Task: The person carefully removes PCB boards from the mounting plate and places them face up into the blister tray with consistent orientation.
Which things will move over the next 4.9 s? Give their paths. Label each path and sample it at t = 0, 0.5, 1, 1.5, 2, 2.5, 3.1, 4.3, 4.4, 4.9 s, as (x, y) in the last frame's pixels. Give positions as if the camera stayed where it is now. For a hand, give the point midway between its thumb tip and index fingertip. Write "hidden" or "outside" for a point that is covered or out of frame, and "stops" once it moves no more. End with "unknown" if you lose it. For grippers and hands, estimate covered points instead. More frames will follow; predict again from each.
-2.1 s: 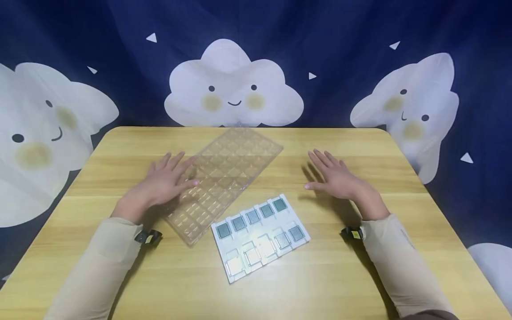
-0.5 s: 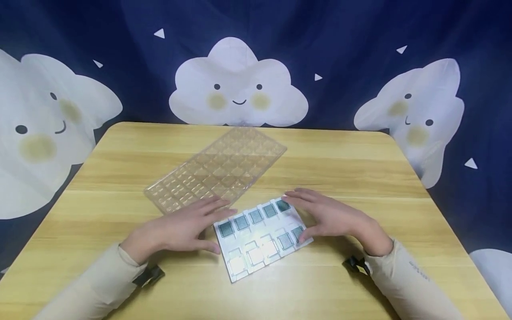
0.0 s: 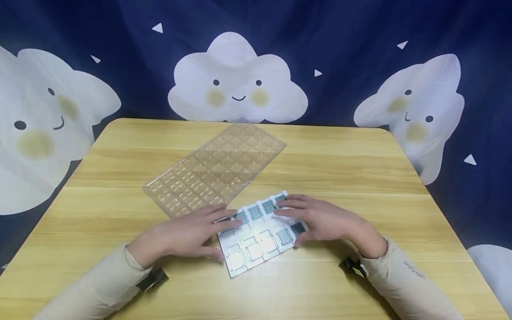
white mounting plate: (263, 234) (263, 234) (264, 234) (269, 229) (268, 228) (274, 219) (282, 209) (304, 191) (306, 190) (313, 186)
small green square PCB: hidden hidden hidden hidden (233, 217) (240, 208) (250, 197) (275, 178) (278, 177) (284, 172)
left hand: (232, 242) (233, 242) (235, 241) (241, 241) (245, 255) (254, 244) (262, 230) (284, 206) (285, 204) (288, 199)
right hand: (284, 231) (286, 230) (290, 228) (296, 232) (295, 232) (301, 225) (307, 217) (327, 203) (328, 202) (333, 198)

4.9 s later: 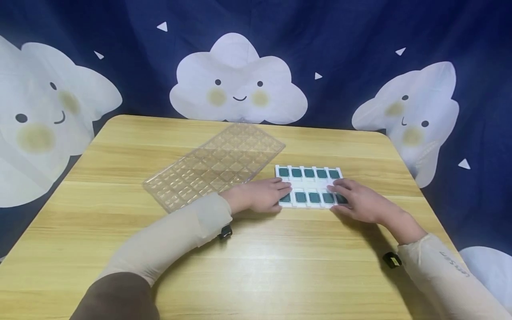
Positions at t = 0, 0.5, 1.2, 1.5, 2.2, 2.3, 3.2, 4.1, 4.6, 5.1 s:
clear plastic blister tray: (219, 173) (219, 173) (219, 173) (219, 173) (208, 176) (205, 176) (195, 178) stops
left hand: (286, 198) (273, 197) (240, 193) (231, 195) (209, 201) (206, 202) (188, 200) stops

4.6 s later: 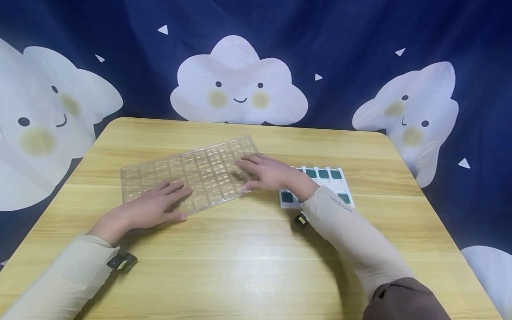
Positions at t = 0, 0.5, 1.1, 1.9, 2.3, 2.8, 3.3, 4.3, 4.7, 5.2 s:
clear plastic blister tray: (194, 179) (194, 178) (195, 181) (197, 186) (199, 190) (197, 190) (194, 190) (175, 183) stops
right hand: (237, 175) (227, 180) (227, 188) (230, 202) (230, 210) (237, 209) (239, 213) (220, 204) (232, 201) (256, 200)

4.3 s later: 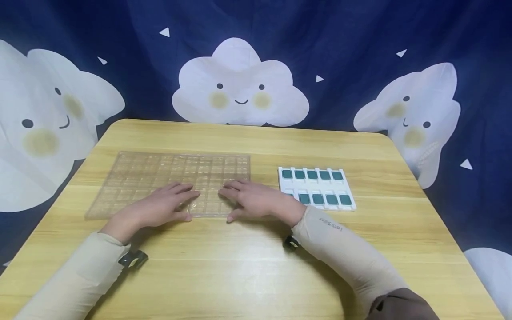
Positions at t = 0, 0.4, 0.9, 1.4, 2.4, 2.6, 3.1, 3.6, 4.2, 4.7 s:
white mounting plate: (315, 188) (315, 188) (315, 188) (315, 188) (316, 189) (315, 189) (303, 190) (290, 193) (281, 195) (279, 195)
small green square PCB: (286, 174) (286, 174) (286, 174) (286, 174) (288, 174) (287, 174) (274, 176) (262, 178) (252, 179) (251, 179)
left hand: (193, 206) (194, 204) (198, 203) (194, 203) (197, 203) (197, 203) (197, 203) (211, 197) (237, 198) (250, 206)
right hand: (221, 205) (233, 202) (258, 201) (287, 198) (302, 199) (301, 199) (288, 201) (275, 204) (266, 206) (272, 204)

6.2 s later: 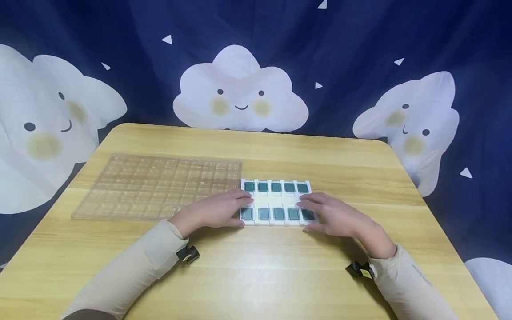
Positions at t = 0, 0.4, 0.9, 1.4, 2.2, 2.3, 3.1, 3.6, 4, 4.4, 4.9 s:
small green square PCB: (249, 187) (249, 187) (248, 189) (249, 189) (249, 190) (249, 190) (249, 188) (248, 188) (249, 185) (247, 178) (241, 168)
left hand: (247, 213) (247, 215) (246, 216) (246, 217) (250, 194) (250, 191) (252, 188) (251, 191) (251, 188) (248, 180) (244, 169)

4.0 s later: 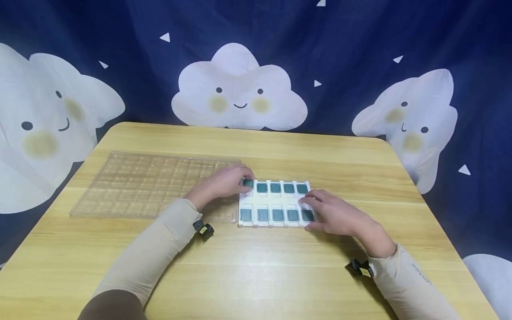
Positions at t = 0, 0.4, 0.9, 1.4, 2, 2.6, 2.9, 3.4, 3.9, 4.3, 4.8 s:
small green square PCB: (248, 183) (246, 177) (241, 166) (237, 162) (232, 163) (232, 165) stops
left hand: (251, 186) (247, 178) (243, 168) (238, 164) (233, 164) (234, 167) (233, 167) (232, 168) (230, 167) (229, 170) (242, 173)

